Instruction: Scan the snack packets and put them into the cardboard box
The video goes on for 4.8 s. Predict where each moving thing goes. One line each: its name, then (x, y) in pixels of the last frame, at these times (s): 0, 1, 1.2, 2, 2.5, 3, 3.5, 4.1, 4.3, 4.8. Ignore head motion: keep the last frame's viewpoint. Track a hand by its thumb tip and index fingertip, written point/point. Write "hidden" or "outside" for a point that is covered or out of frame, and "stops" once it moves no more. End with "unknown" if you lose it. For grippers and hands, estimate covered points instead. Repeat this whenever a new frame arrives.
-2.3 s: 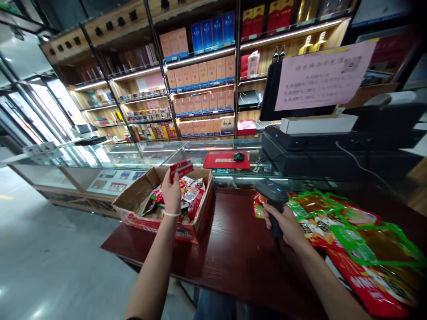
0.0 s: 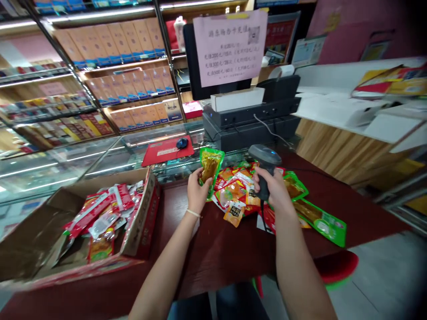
handheld barcode scanner: (264, 165) (227, 178) (228, 179) (217, 189) (220, 182) (216, 184) (213, 183) (247, 168) (263, 165) (260, 165)
green snack packet: (210, 169) (191, 200) (196, 205) (188, 189) (189, 189) (161, 174) (122, 206) (131, 210) stops
left hand: (210, 179)/(203, 169) (188, 195)/(194, 193) (191, 197)/(200, 195) (184, 196)/(184, 191) (185, 195)/(184, 189) (147, 191)/(147, 178) (104, 200)/(107, 192) (205, 187)/(208, 181) (228, 197)/(228, 186) (226, 197)/(225, 181)
right hand: (256, 168)/(258, 170) (220, 184)/(228, 191) (221, 184)/(228, 190) (215, 200)/(215, 189) (215, 192)/(221, 193) (205, 190)/(214, 196) (204, 189)/(213, 195) (239, 175)/(247, 175) (252, 170)/(260, 170) (250, 170)/(258, 173)

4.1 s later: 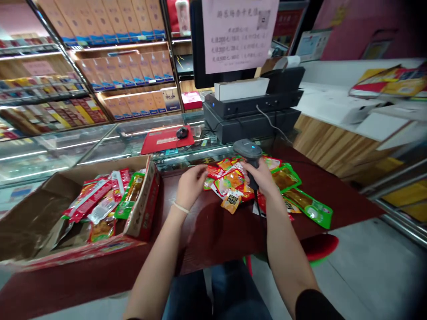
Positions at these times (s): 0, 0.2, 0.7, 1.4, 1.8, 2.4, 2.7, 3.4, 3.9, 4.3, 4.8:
handheld barcode scanner: (249, 156) (264, 154) (261, 154) (232, 164) (228, 167) (223, 169) (212, 177) (214, 172) (221, 171) (209, 173) (229, 163)
red-edged orange snack packet: (233, 179) (233, 179) (230, 176) (189, 178) (183, 179) (186, 178) (182, 177) (182, 175) (145, 152) (105, 192) (108, 194)
left hand: (207, 173)/(209, 168) (227, 185)/(228, 175) (226, 185)/(225, 170) (187, 176)/(189, 173) (179, 176)/(189, 176) (190, 179)/(188, 177) (187, 181)/(185, 176) (186, 179)/(181, 174) (145, 160)/(143, 151) (97, 190)/(91, 178) (158, 173)/(162, 164)
right hand: (240, 163)/(248, 163) (254, 158)/(260, 159) (252, 158)/(258, 162) (225, 171)/(232, 175) (221, 173)/(229, 175) (217, 175)/(224, 179) (208, 186)/(213, 180) (210, 181)/(216, 179) (211, 177)/(219, 182) (201, 179)/(210, 184) (221, 170)/(229, 173)

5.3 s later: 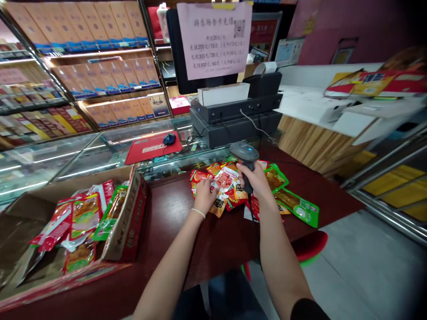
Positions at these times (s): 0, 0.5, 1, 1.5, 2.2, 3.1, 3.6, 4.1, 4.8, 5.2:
handheld barcode scanner: (245, 160) (238, 162) (212, 175) (207, 177) (205, 179) (204, 178) (205, 182) (208, 181) (234, 164) (228, 167)
white and red snack packet: (223, 181) (199, 179) (173, 190) (164, 193) (172, 187) (172, 186) (120, 175) (67, 225) (70, 221) (70, 221)
small orange and white snack packet: (218, 206) (218, 206) (218, 206) (218, 206) (218, 206) (218, 206) (218, 206) (218, 206) (218, 207) (202, 194)
left hand: (218, 189)/(216, 181) (200, 183)/(199, 181) (176, 190)/(178, 186) (169, 190)/(172, 186) (177, 191)/(178, 192) (177, 190)/(176, 190) (100, 194)/(103, 182) (63, 211)/(70, 201) (218, 207)/(213, 199) (203, 195)/(201, 193)
right hand: (236, 164)/(242, 165) (230, 167)/(234, 169) (206, 181)/(214, 186) (200, 185)/(210, 188) (199, 189)/(205, 182) (200, 187)/(207, 185) (198, 188)/(207, 195) (200, 186)/(208, 193) (227, 169)/(232, 171) (220, 173)/(226, 175)

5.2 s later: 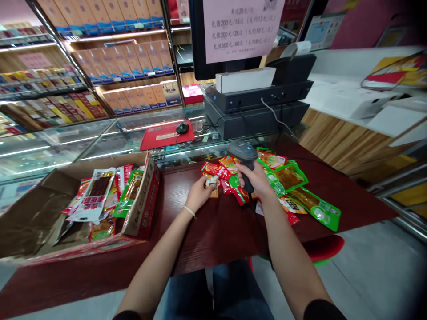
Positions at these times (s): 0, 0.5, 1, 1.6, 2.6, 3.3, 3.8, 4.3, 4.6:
handheld barcode scanner: (244, 159) (226, 167) (221, 169) (218, 171) (222, 169) (212, 174) (240, 157) (256, 154) (251, 157)
small orange and white snack packet: (213, 185) (186, 176) (178, 184) (184, 183) (175, 168) (99, 187) (102, 230) stops
long red snack packet: (214, 169) (214, 169) (214, 169) (214, 169) (214, 169) (214, 169) (214, 169) (216, 170) (195, 167)
left hand: (215, 186)/(212, 184) (183, 176)/(182, 172) (168, 173)/(180, 170) (178, 177)/(180, 174) (174, 165)/(174, 157) (109, 187)/(112, 176) (202, 171)/(207, 165) (217, 178)/(221, 171) (200, 170)/(198, 168)
right hand: (235, 165)/(241, 167) (219, 173)/(227, 181) (214, 177)/(221, 181) (211, 181)/(219, 183) (215, 177)/(223, 177) (206, 180)/(215, 180) (232, 163)/(241, 162) (248, 159)/(255, 161) (242, 162)/(250, 164)

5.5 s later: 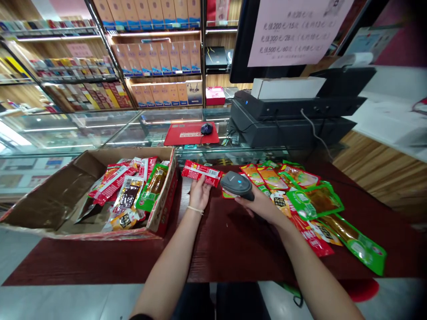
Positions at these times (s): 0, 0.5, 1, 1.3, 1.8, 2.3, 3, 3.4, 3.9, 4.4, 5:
handheld barcode scanner: (238, 187) (246, 179) (250, 178) (237, 175) (256, 170) (275, 170) (270, 171) (252, 178) (241, 179) (246, 180) (249, 176)
long red snack packet: (202, 173) (204, 173) (169, 150) (134, 175) (139, 182) stops
red-edged orange and green snack packet: (228, 193) (228, 193) (228, 193) (228, 193) (228, 193) (231, 185) (224, 185) (208, 182) (209, 180) (211, 180) (184, 153)
left hand: (205, 174)/(204, 173) (208, 176)/(205, 174) (171, 166)/(169, 152) (128, 185)/(136, 165) (184, 177)/(190, 168) (233, 187)/(227, 175) (222, 185)/(216, 172) (200, 175)/(200, 176) (213, 182)/(208, 174) (214, 182)/(209, 175) (180, 162)/(183, 150)
right hand: (236, 198)/(235, 183) (241, 188)/(247, 189) (241, 182)/(246, 186) (228, 181)/(233, 179) (249, 174)/(253, 172) (266, 173)/(271, 174) (261, 174)/(267, 176) (245, 182)/(249, 185) (237, 190)/(241, 180) (239, 188)/(245, 187) (240, 182)/(244, 186)

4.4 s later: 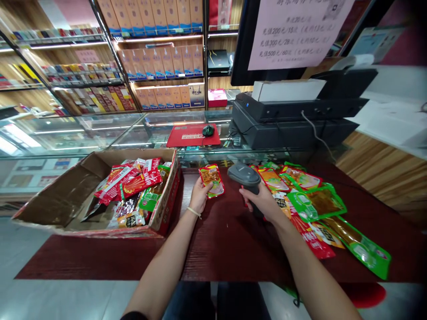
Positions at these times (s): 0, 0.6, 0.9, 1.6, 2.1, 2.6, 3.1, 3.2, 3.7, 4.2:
handheld barcode scanner: (246, 180) (248, 177) (241, 174) (293, 168) (330, 171) (329, 172) (282, 175) (275, 174) (267, 176) (247, 181)
red-edged orange and green snack packet: (211, 180) (186, 153) (111, 183) (117, 185) stops
small orange and white snack packet: (280, 205) (280, 205) (280, 205) (280, 205) (280, 205) (270, 184) (218, 174) (216, 174) (215, 181) (206, 179)
left hand: (214, 183)/(210, 175) (180, 163)/(183, 152) (130, 169)/(129, 156) (218, 173)/(220, 166) (279, 196)/(277, 186) (271, 187)/(265, 183) (210, 177)/(212, 176) (204, 174)/(212, 176) (217, 181)/(212, 173) (208, 175)/(204, 172)
right hand: (239, 188)/(245, 188) (239, 182)/(244, 187) (231, 182)/(237, 184) (281, 171)/(286, 172) (318, 171)/(321, 176) (318, 171)/(321, 175) (276, 176)/(278, 182) (268, 178)/(272, 183) (259, 180)/(263, 183) (243, 191)/(246, 186)

